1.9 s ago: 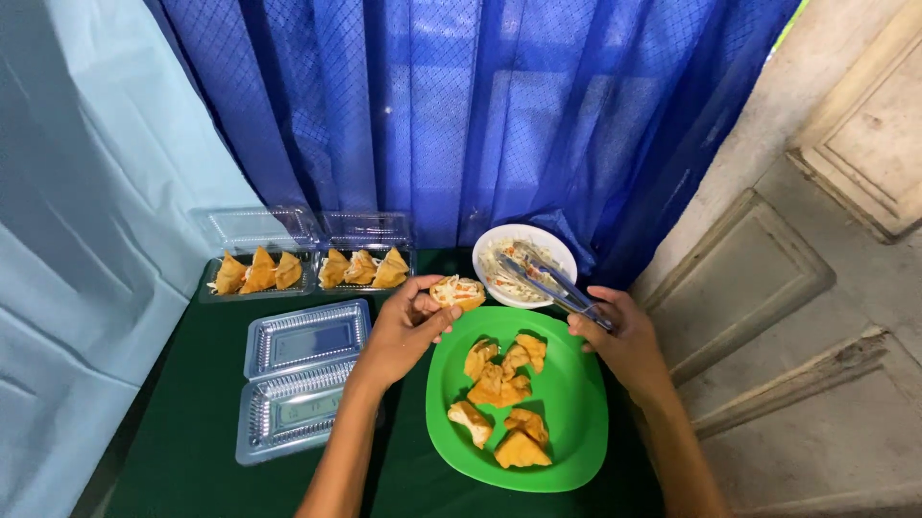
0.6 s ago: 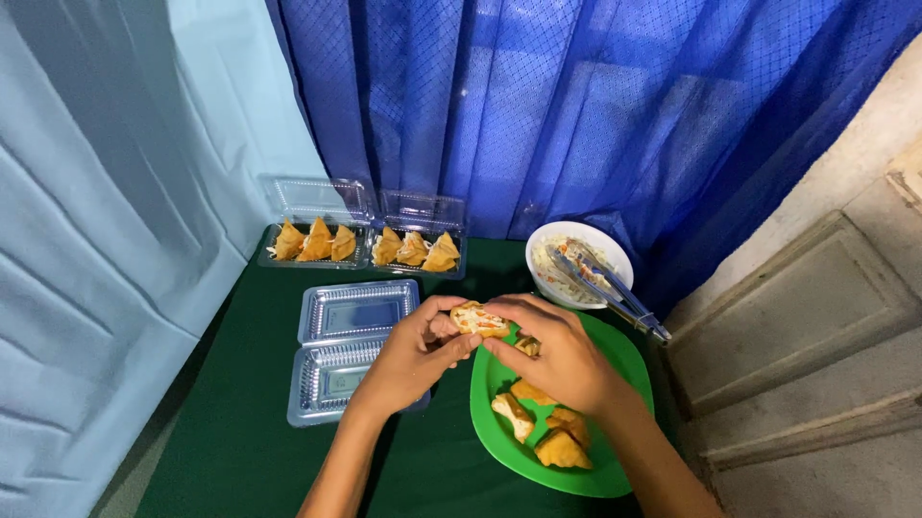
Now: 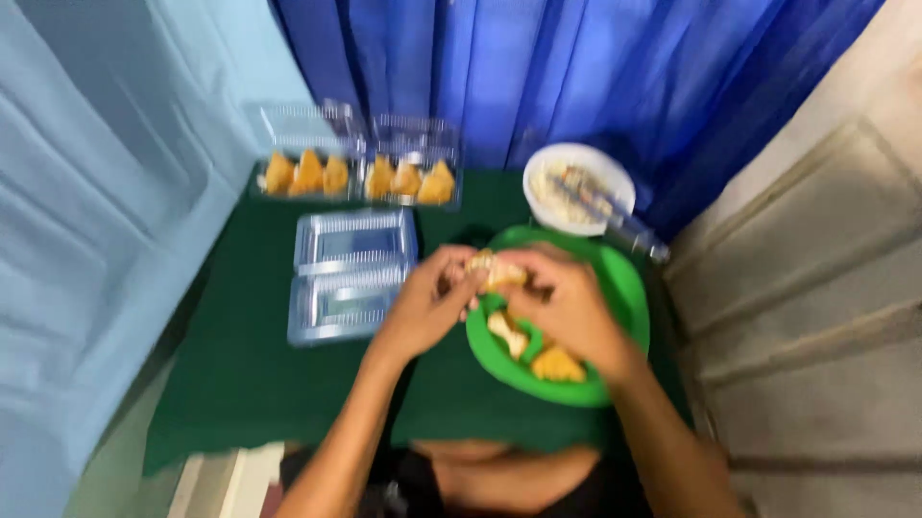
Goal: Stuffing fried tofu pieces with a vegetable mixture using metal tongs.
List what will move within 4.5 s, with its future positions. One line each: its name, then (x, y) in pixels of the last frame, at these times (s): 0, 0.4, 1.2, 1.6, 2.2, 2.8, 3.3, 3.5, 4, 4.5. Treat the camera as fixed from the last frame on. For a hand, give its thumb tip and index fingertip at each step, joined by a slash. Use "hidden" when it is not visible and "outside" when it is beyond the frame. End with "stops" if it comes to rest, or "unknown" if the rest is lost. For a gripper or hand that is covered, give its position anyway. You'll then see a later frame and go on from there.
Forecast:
stuffed fried tofu piece: (496, 272) (501, 280) (520, 226) (522, 224) (518, 240) stops
left hand: (479, 272)/(476, 258) (489, 283)/(482, 270) (507, 230)/(508, 223) (516, 231)/(514, 222) (517, 239)/(503, 234) (509, 221)/(510, 225) (515, 218)/(514, 227) (511, 219)/(513, 227) (514, 233)/(510, 231) (524, 245)/(514, 233)
right hand: (501, 289)/(495, 256) (502, 306)/(498, 266) (537, 240)/(540, 185) (531, 228)/(528, 215) (526, 239)/(526, 226) (530, 232)/(527, 224) stops

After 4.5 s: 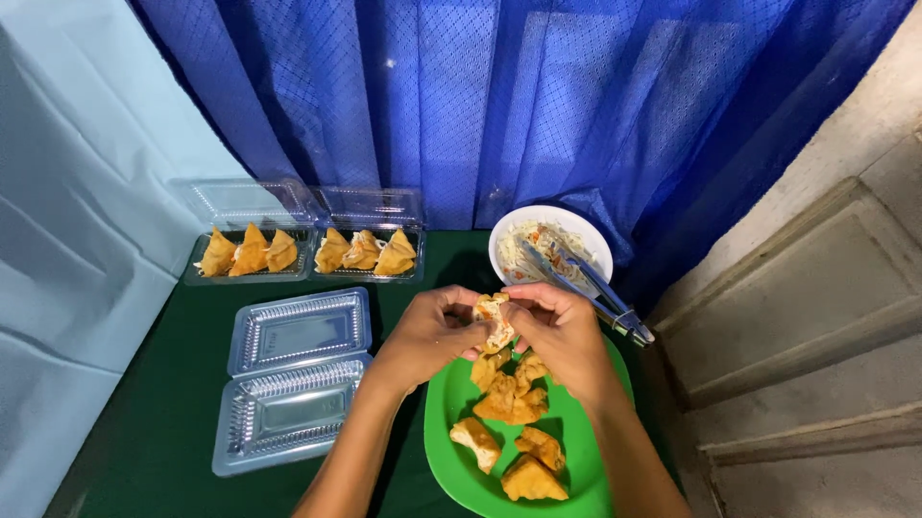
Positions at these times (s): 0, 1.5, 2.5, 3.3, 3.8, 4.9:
metal tongs: (588, 291) (588, 291) (579, 283) (618, 227) (621, 239) (648, 240)
stuffed fried tofu piece: (493, 321) (494, 318) (485, 290) (472, 282) (476, 284) (479, 287)
left hand: (497, 332)/(487, 312) (497, 313)/(491, 305) (494, 322)/(480, 269) (464, 308)/(473, 263) (467, 306)/(473, 272) (471, 307)/(474, 271)
right hand: (505, 311)/(504, 297) (500, 309)/(506, 292) (582, 319)/(615, 286) (626, 227)/(645, 225) (626, 236)/(644, 238) (671, 234)/(681, 234)

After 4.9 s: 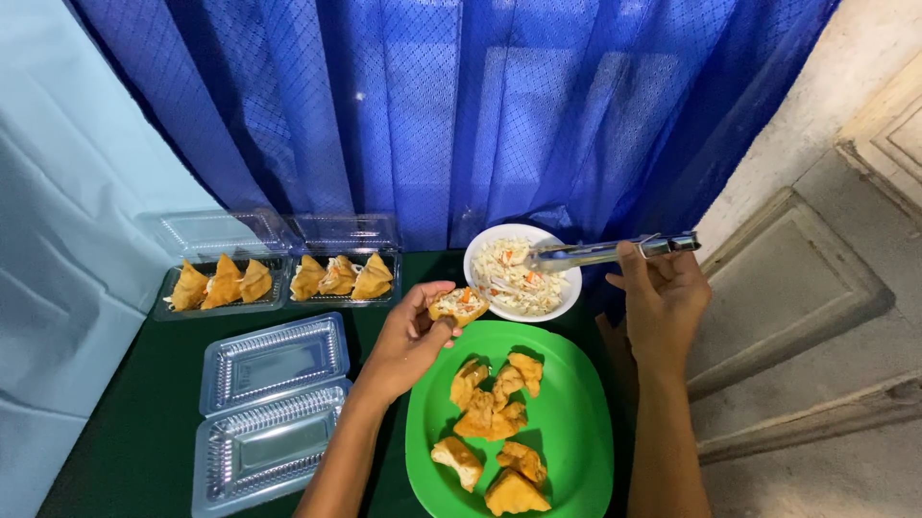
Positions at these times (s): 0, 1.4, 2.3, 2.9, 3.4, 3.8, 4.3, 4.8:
metal tongs: (612, 252) (562, 267) (550, 271) (553, 266) (551, 270) (553, 266) (566, 261) (559, 264)
right hand: (632, 247)/(641, 246) (595, 254)/(603, 268) (578, 252)/(584, 265) (592, 253)/(595, 267) (579, 255)/(589, 266) (593, 252)/(595, 265) (608, 251)/(607, 265) (595, 254)/(598, 263)

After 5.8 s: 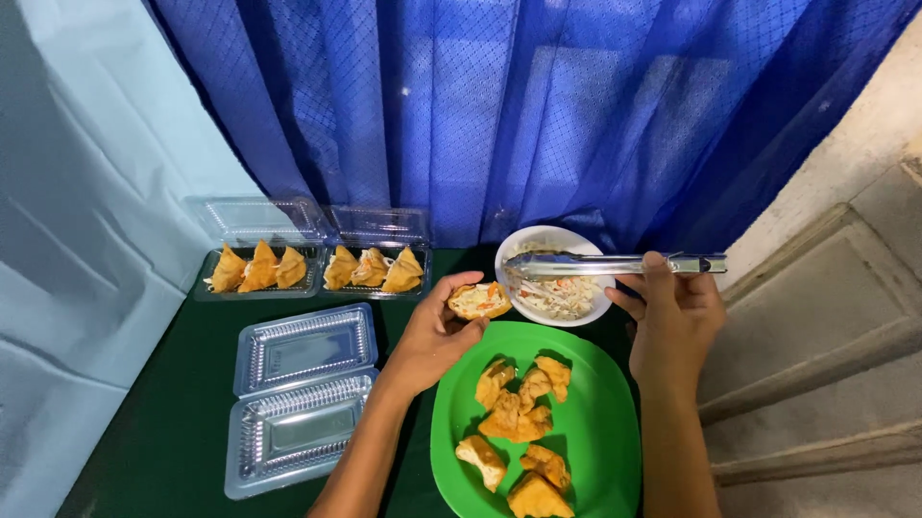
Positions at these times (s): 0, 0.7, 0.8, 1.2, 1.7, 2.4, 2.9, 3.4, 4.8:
metal tongs: (615, 265) (610, 269) (608, 270) (602, 272) (590, 273) (573, 280) (593, 270) (581, 277) (575, 281)
right hand: (656, 256)/(659, 266) (640, 262)/(646, 263) (642, 260)/(646, 261) (648, 262)/(647, 261) (629, 264)/(632, 262) (611, 258)/(616, 273) (642, 257)/(642, 274) (619, 261)/(624, 272) (607, 261)/(618, 272)

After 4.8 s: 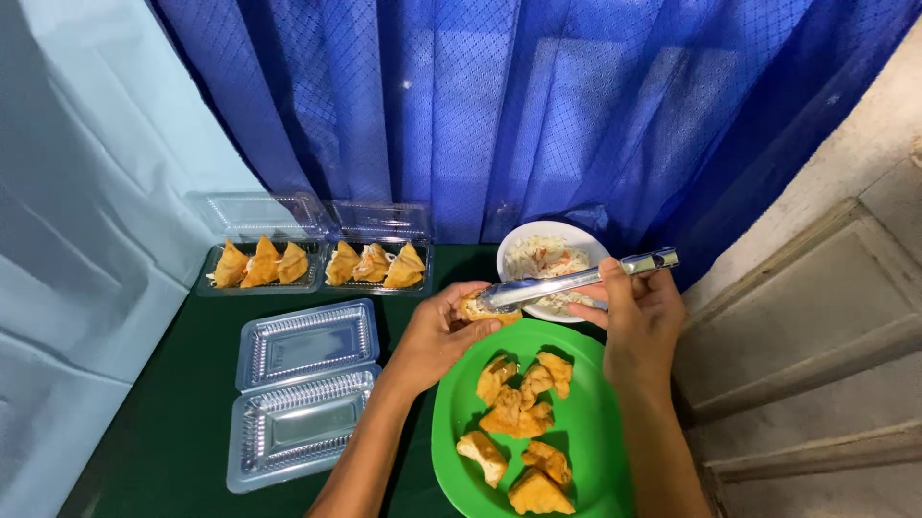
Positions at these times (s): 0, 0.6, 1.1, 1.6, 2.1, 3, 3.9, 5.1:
metal tongs: (578, 279) (571, 279) (593, 273) (584, 276) (611, 266) (591, 294) (564, 311) (564, 311)
stuffed fried tofu piece: (488, 309) (487, 307) (486, 305) (483, 304) (482, 300) (451, 319) (281, 388) (254, 437)
left hand: (499, 327)/(491, 290) (502, 325)/(491, 290) (496, 327)/(486, 291) (497, 325)/(486, 285) (495, 325)/(484, 285) (458, 343)/(444, 305) (298, 417)/(273, 408) (214, 449)/(231, 435)
right hand: (611, 259)/(622, 271) (612, 257)/(616, 272) (641, 254)/(641, 272) (629, 257)/(629, 273) (642, 259)/(655, 268) (641, 309)/(654, 306) (287, 442)/(273, 385) (268, 463)/(247, 408)

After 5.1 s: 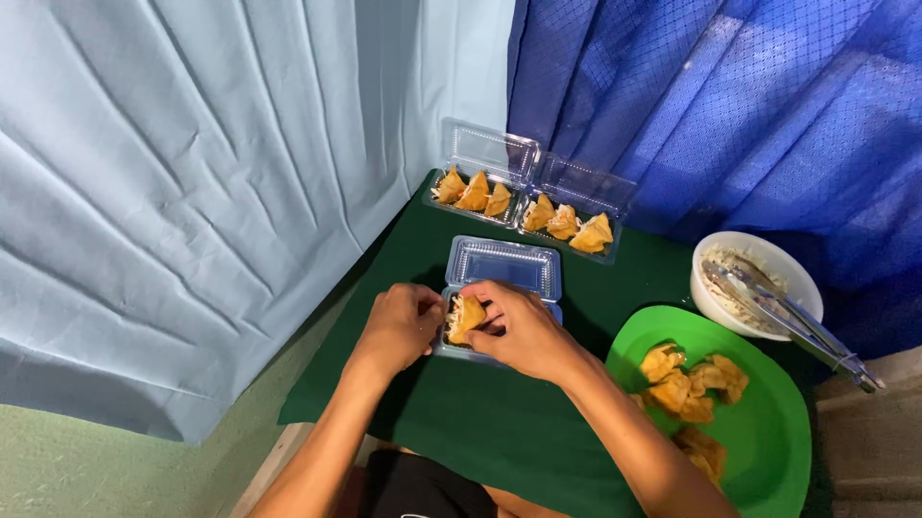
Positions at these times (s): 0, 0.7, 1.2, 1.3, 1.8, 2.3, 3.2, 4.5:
stuffed fried tofu piece: (464, 318) (466, 319) (466, 318) (466, 319) (466, 316) (469, 321) (466, 320) (507, 310)
left hand: (434, 313)/(441, 311) (437, 309)/(440, 306) (435, 309)/(443, 306) (436, 308)/(443, 305) (441, 304)/(447, 299) (433, 312)/(442, 306) (444, 323)/(451, 321) (455, 310)/(449, 308)
right hand: (471, 342)/(464, 295) (475, 341)/(470, 293) (477, 337)/(472, 296) (477, 337)/(471, 295) (490, 341)/(483, 292) (481, 341)/(478, 300) (455, 350)/(466, 306) (509, 327)/(518, 291)

